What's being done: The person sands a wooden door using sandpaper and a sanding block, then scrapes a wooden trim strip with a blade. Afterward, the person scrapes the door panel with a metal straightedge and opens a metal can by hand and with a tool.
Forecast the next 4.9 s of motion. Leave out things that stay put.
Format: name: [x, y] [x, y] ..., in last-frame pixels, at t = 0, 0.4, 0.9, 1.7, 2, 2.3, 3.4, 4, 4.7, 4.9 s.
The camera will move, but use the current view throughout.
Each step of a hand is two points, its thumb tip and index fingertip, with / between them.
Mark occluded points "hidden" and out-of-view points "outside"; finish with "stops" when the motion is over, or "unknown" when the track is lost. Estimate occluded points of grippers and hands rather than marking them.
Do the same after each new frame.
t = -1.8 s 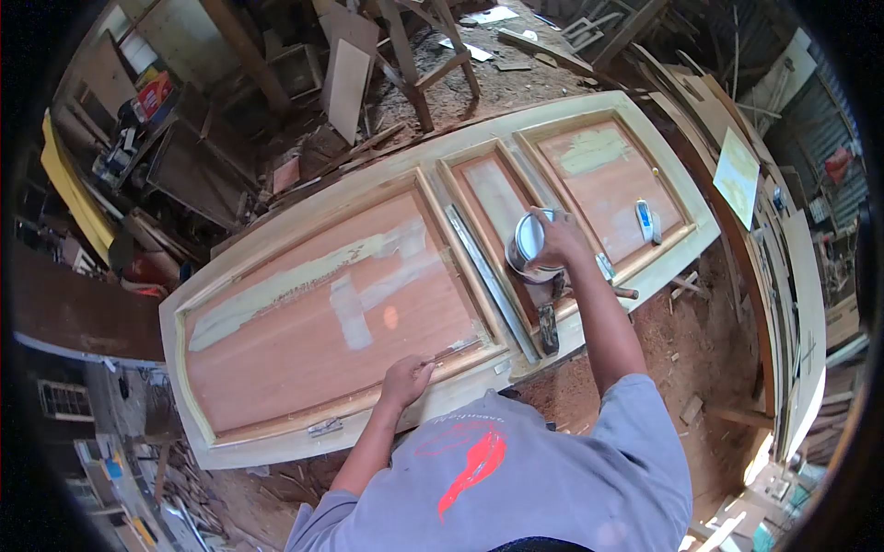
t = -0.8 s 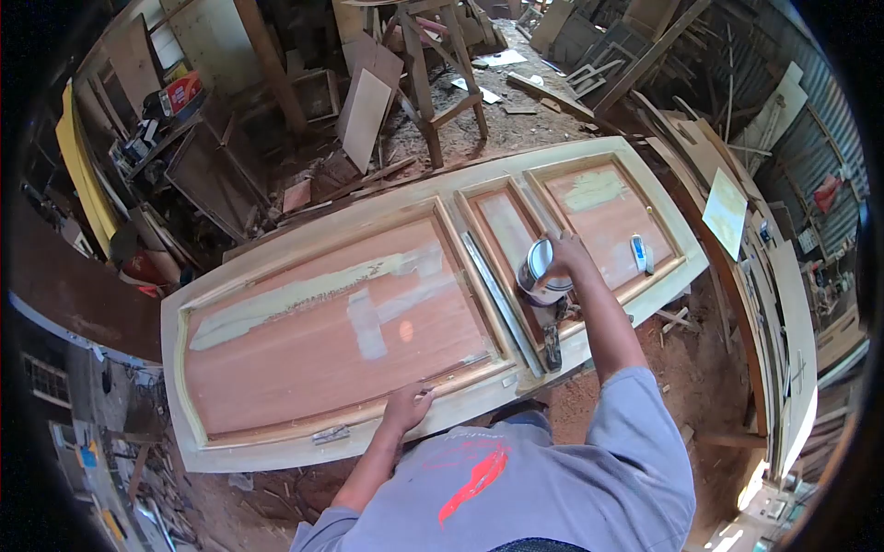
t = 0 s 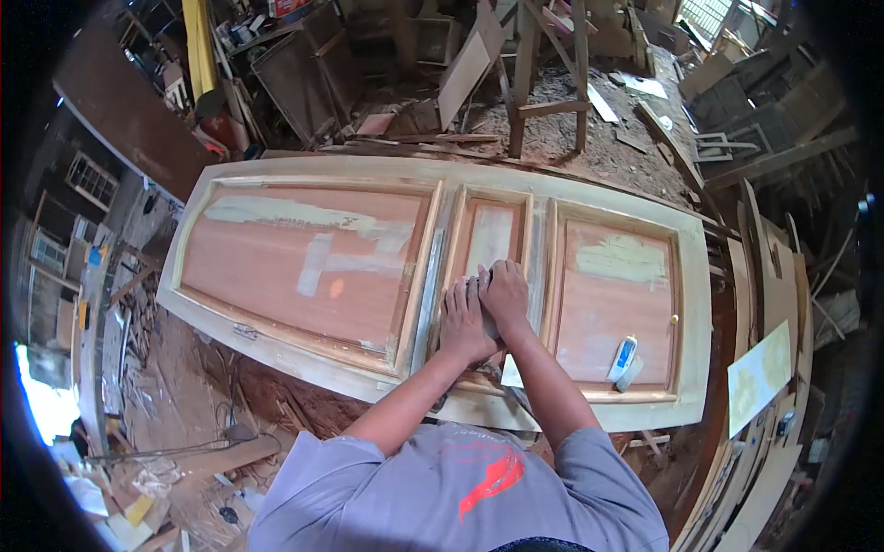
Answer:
metal can: [488, 317] [488, 319] [488, 319] [474, 319] [473, 321] [470, 321] [478, 319] stops
round metal can lid: [485, 293] [483, 295] [486, 295] [481, 310] stops
flat metal plane blade: [441, 400] [441, 400] [441, 400] hidden hidden hidden [467, 392] [468, 384] [517, 351] [517, 351]
left hand: [502, 336]/[472, 278] [505, 330]/[475, 278] [503, 332]/[474, 281] [499, 334]/[469, 279] [497, 339]/[480, 279] [487, 344]/[480, 283] [495, 341]/[497, 289] [499, 336]/[500, 290] [493, 318]/[502, 289] [493, 319]/[503, 289]
right hand: [483, 268]/[495, 273] [483, 267]/[495, 272] [481, 266]/[496, 272] [537, 341]/[543, 345] [514, 381]/[521, 378] [494, 391]/[501, 379] [483, 395]/[492, 388] [463, 396]/[476, 376] [505, 362]/[513, 356] [505, 361]/[511, 359]

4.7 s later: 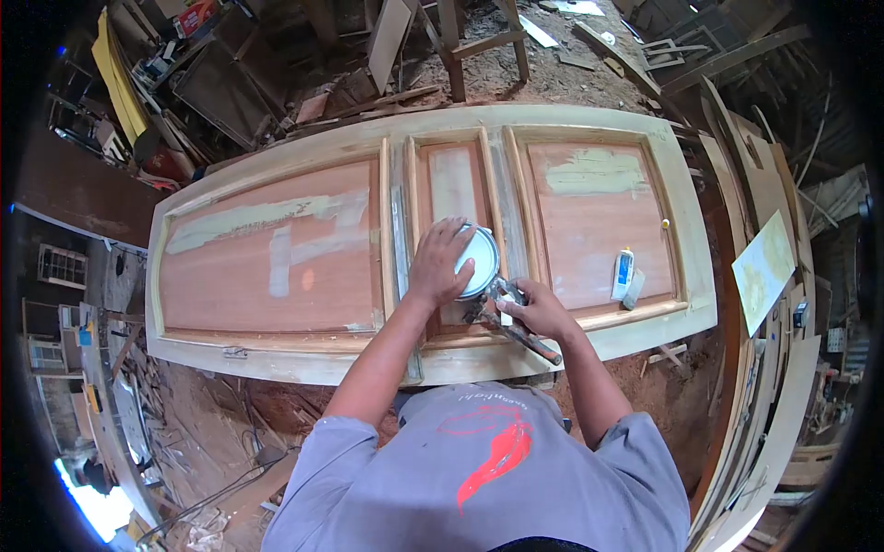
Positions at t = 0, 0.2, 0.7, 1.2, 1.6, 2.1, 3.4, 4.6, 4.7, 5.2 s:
round metal can lid: [464, 259] [465, 260] [466, 255] [371, 238] [373, 305] [529, 315] [575, 260] stops
flat metal plane blade: [508, 291] [508, 291] [509, 294] [586, 308] [582, 307] [577, 314] [585, 316] stops
wide putty knife: [523, 309] [523, 309] [523, 309] [523, 309] [523, 309] [523, 309] [523, 309] [563, 344] [568, 367] [571, 398]
left hand: [472, 262]/[473, 227] [471, 263]/[473, 227] [487, 281]/[475, 223] [338, 233]/[364, 210] [326, 296]/[361, 275] [501, 283]/[524, 289] [455, 338]/[454, 337] [401, 364]/[400, 359] [404, 366]/[403, 361] [399, 385]/[399, 379]
right hand: [498, 306]/[505, 298] [497, 305]/[504, 302] [509, 303]/[516, 291] [585, 312]/[590, 310] [590, 307]/[599, 298] [580, 304]/[572, 300] [616, 292]/[626, 288] [575, 354]/[575, 346] [574, 378]/[575, 370] [582, 405]/[579, 394]

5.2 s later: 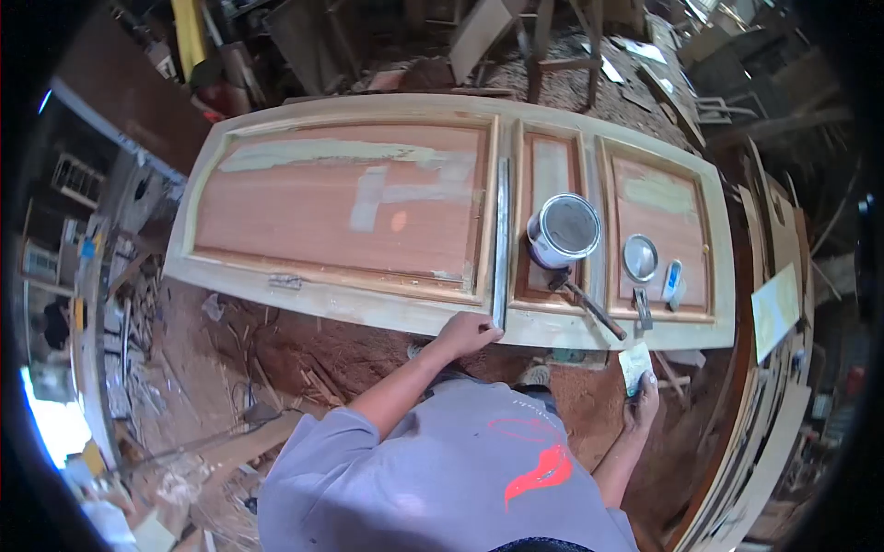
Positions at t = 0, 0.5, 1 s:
wide putty knife: [635, 367] [669, 334] [665, 349]
left hand: [496, 330]/[490, 327] [516, 343]/[505, 348] [549, 350]/[541, 319]
right hand: [647, 371]/[643, 363] [680, 336]/[677, 331] [675, 352]/[673, 343]

